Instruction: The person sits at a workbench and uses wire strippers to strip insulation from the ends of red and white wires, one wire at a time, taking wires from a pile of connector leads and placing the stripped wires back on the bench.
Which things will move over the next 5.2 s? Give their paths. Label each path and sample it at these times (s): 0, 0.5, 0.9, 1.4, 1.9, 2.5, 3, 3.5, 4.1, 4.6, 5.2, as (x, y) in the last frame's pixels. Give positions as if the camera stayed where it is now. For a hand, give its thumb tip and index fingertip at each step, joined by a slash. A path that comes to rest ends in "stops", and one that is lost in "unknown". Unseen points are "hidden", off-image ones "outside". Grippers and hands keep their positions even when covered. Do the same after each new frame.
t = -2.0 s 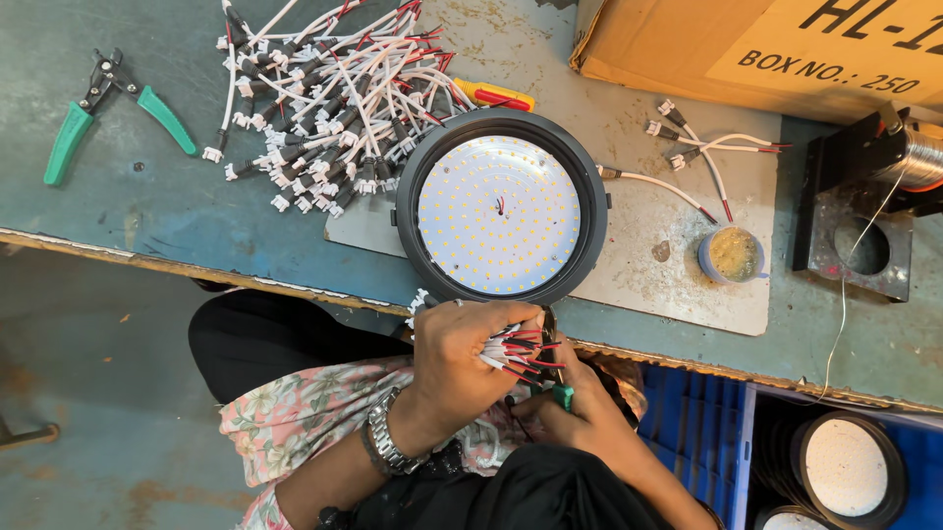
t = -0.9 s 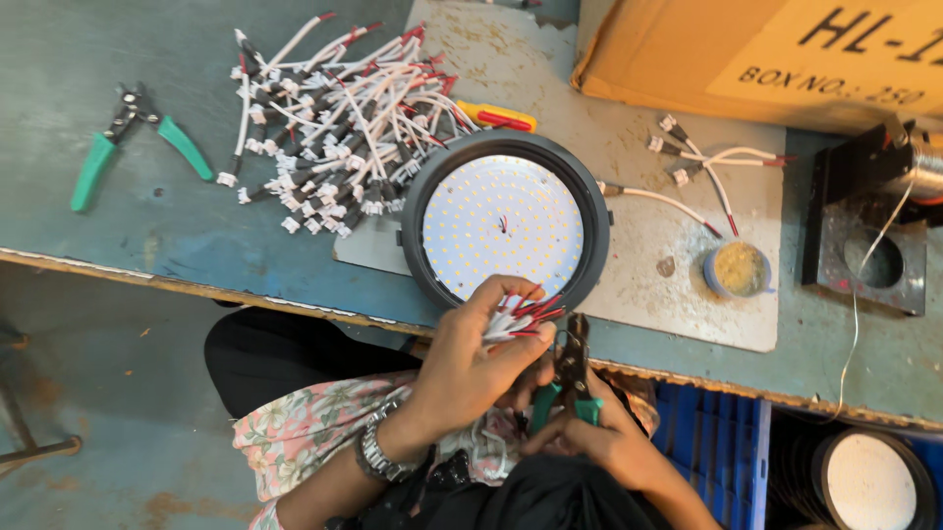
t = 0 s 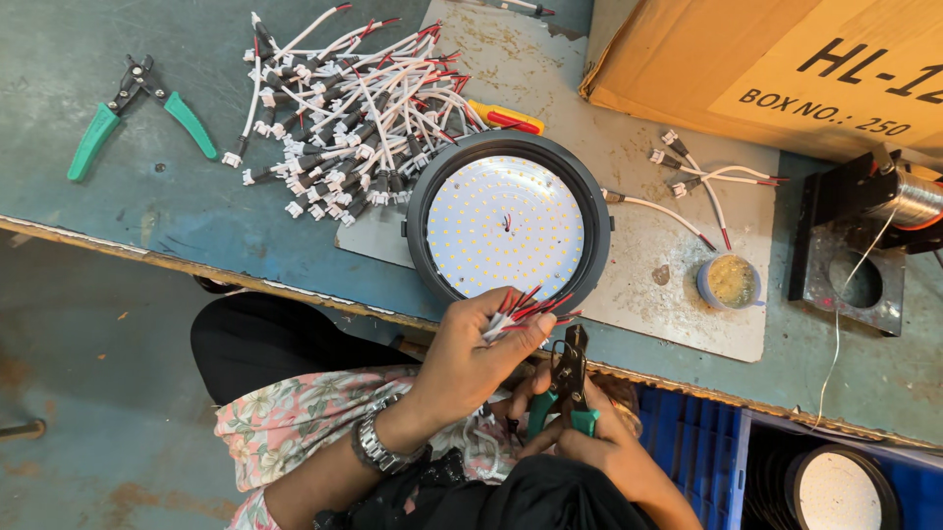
green-handled wire stripper: (567, 390) (571, 396) (569, 399) (572, 404) (567, 407) (568, 408) (569, 409) (570, 410) (560, 412) (743, 404) (545, 400)
bunch of white connector leads with red and black ends: (500, 327) (490, 344) (498, 368) (499, 372) (501, 368) (507, 370) (508, 369) (509, 370) (503, 377) (404, 359) (465, 348)
left hand: (544, 325)/(559, 329) (540, 345)/(538, 357) (539, 378)/(533, 343) (539, 381)/(522, 357) (535, 376)/(514, 358) (547, 379)/(517, 365) (545, 375)/(516, 367) (542, 373)/(510, 369) (536, 389)/(519, 372) (467, 362)/(456, 365) (517, 363)/(516, 370)
right hand: (565, 445)/(538, 382) (573, 454)/(546, 383) (575, 456)/(551, 363) (576, 453)/(553, 350) (570, 455)/(545, 352) (572, 453)/(548, 349) (570, 447)/(548, 349) (565, 434)/(548, 353) (558, 439)/(536, 383) (692, 425)/(721, 363) (548, 454)/(527, 354)

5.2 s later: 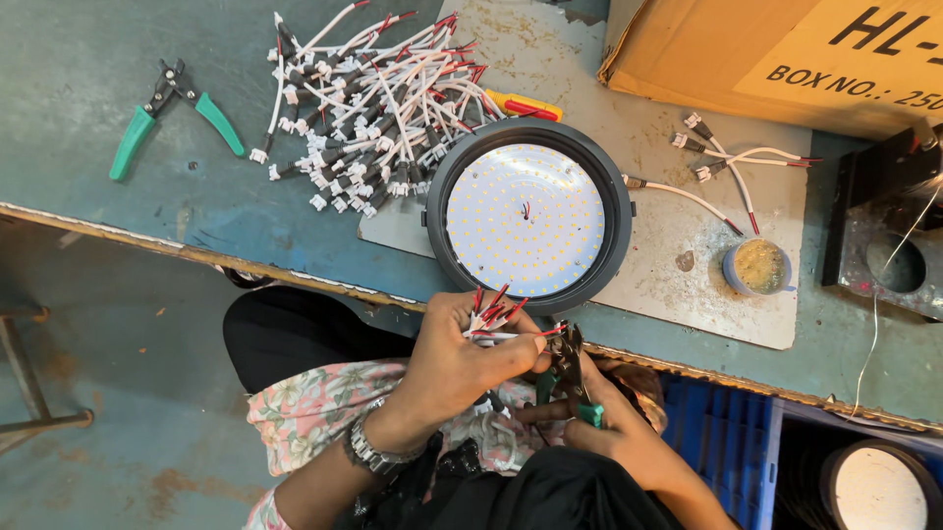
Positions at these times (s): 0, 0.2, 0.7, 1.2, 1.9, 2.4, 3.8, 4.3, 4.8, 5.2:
green-handled wire stripper: (569, 383) (569, 386) (571, 387) (571, 387) (756, 369) (677, 348) (668, 335) (652, 329) (631, 343) (575, 373)
bunch of white connector leads with red and black ends: (486, 327) (491, 328) (493, 329) (493, 329) (423, 346) (472, 315) (331, 6) (327, 10) (320, 18) (497, 345)
left hand: (538, 342)/(538, 349) (544, 344)/(543, 352) (549, 342)/(546, 350) (548, 341)/(547, 352) (494, 334)/(492, 344) (500, 297)/(519, 300) outside unknown
right hand: (572, 437)/(549, 338) (573, 437)/(549, 343) (571, 430)/(544, 331) (570, 424)/(542, 337) (715, 356)/(752, 327) (657, 384)/(657, 324) (652, 371)/(651, 319) (639, 357)/(633, 311) (619, 380)/(610, 325) (567, 414)/(554, 340)

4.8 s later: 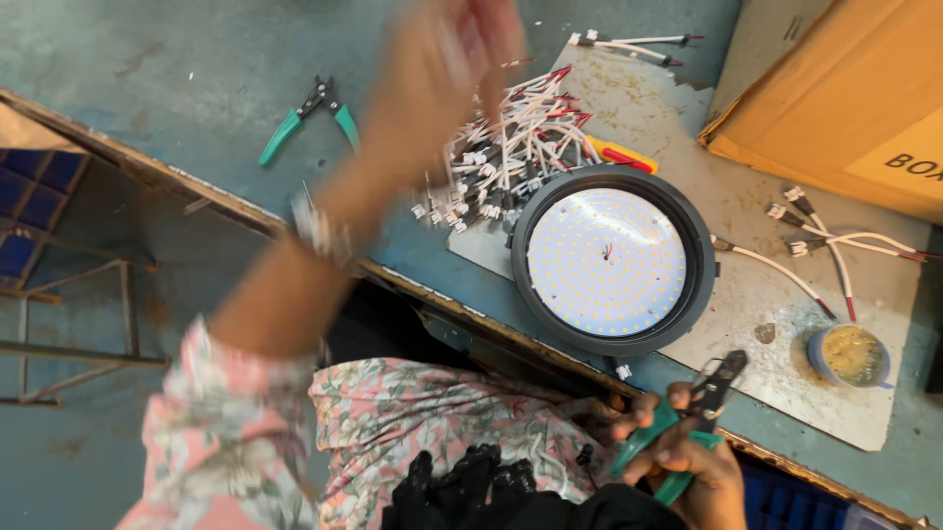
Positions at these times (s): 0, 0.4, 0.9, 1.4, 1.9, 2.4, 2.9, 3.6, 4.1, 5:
green-handled wire stripper: (690, 421) (622, 439) (610, 463) (610, 475) (605, 470) (607, 473) (604, 484) (607, 483) (601, 485) (609, 476)
bunch of white connector leads with red and black ends: (460, 74) (551, 389) (541, 403) (544, 404) (547, 400) (551, 404) (545, 414) (563, 418) (561, 427) (561, 426)
left hand: (525, 31)/(526, 25) (604, 396)/(600, 403) (590, 408)/(586, 415) (592, 417)/(595, 421) (595, 413)/(592, 420) (596, 417)/(598, 424) (602, 425)/(608, 434) (606, 431)/(601, 430) (602, 436)/(599, 417) (602, 434)/(598, 415)
right hand: (671, 458)/(669, 396) (608, 481)/(605, 399) (597, 505)/(583, 438) (602, 520)/(590, 422) (594, 502)/(583, 413) (598, 499)/(578, 458) (581, 514)/(579, 480) (593, 522)/(578, 452) outside/(588, 428) (599, 497)/(583, 427)

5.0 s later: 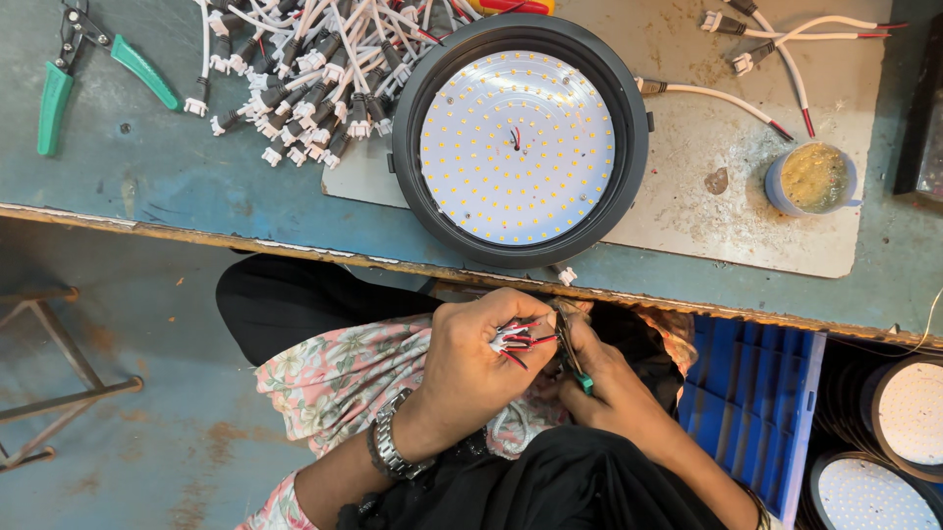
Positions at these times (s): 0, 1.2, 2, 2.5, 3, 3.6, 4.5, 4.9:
green-handled wire stripper: (575, 364) (627, 389) (563, 387) (566, 391) (559, 403) (555, 397) (568, 400) (570, 401)
bunch of white connector leads with red and black ends: (505, 340) (535, 340) (484, 346) (490, 360) (489, 374) (490, 368) (506, 379) (509, 375)
left hand: (550, 335)/(541, 317) (556, 337)/(557, 318) (539, 344)/(544, 340) (545, 354)/(548, 348) (538, 369)/(540, 371) (541, 364)/(539, 367) (557, 376)/(555, 371) (559, 375)/(555, 367)
right hand: (569, 386)/(539, 324) (629, 441)/(598, 376) (566, 432)/(541, 358) (566, 431)/(547, 355) (561, 443)/(536, 373) (561, 436)/(529, 371) (563, 430)/(546, 355) (565, 429)/(549, 350)

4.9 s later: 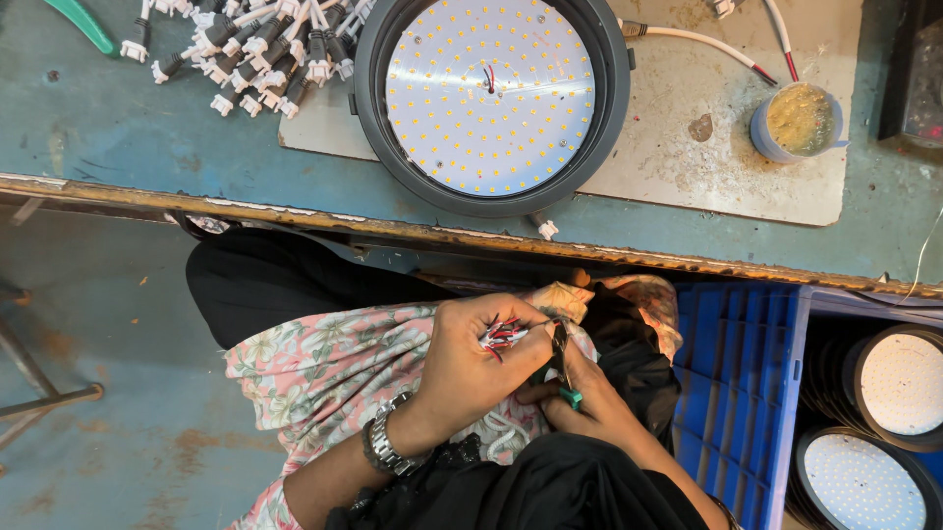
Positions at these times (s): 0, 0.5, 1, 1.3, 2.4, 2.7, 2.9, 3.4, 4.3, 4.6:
green-handled wire stripper: (561, 375) (563, 374) (560, 376) (570, 378) (572, 375) (573, 372) (574, 373) (578, 373) (645, 414) (597, 435)
bunch of white connector leads with red and black ends: (495, 337) (498, 336) (493, 341) (496, 338) (522, 368) (519, 366) (520, 369) (550, 365) (601, 370) (544, 359)
left hand: (547, 334)/(544, 328) (549, 333)/(547, 332) (546, 332)/(557, 333) (550, 332)/(562, 337) (555, 335)/(550, 323) (556, 340)/(553, 327) (556, 343)/(553, 330) (585, 347)/(588, 333) (636, 361)/(631, 349) (572, 360)/(590, 348)
right hand: (557, 404)/(539, 324) (560, 393)/(531, 339) (552, 399)/(531, 365) (564, 419)/(542, 376) (565, 397)/(546, 337) (562, 385)/(559, 342) (565, 382)/(561, 347) (561, 386)/(561, 352) (631, 451)/(616, 401) (584, 389)/(558, 407)

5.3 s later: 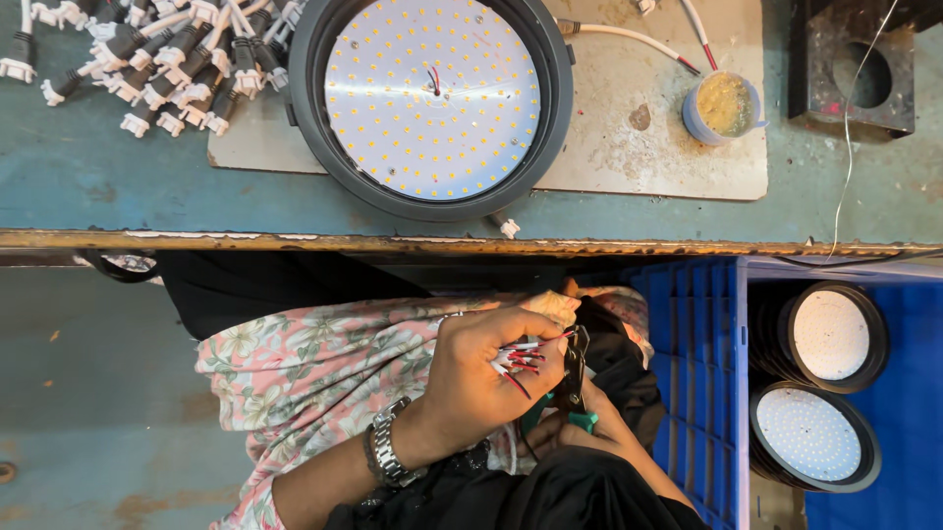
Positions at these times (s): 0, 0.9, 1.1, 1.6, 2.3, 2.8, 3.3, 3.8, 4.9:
green-handled wire stripper: (569, 395) (566, 387) (566, 385) (572, 392) (580, 390) (577, 388) (573, 387) (604, 395) (578, 390)
bunch of white connector leads with red and black ends: (507, 359) (537, 349) (538, 351) (543, 357) (544, 358) (544, 359) (539, 351) (525, 351) (534, 343)
left hand: (563, 348)/(556, 332) (547, 345)/(567, 308) (547, 349)/(563, 315) (583, 339)/(580, 325) (573, 356)/(568, 346) (575, 349)/(572, 339) (574, 345)/(582, 326) (549, 329)/(555, 316) (570, 337)/(571, 338)
right hand: (558, 432)/(544, 358) (573, 428)/(545, 341) (570, 425)/(545, 338) (573, 429)/(550, 349) (572, 416)/(546, 337) (561, 410)/(551, 330) (563, 421)/(541, 339) (604, 443)/(575, 388) (574, 433)/(556, 388)

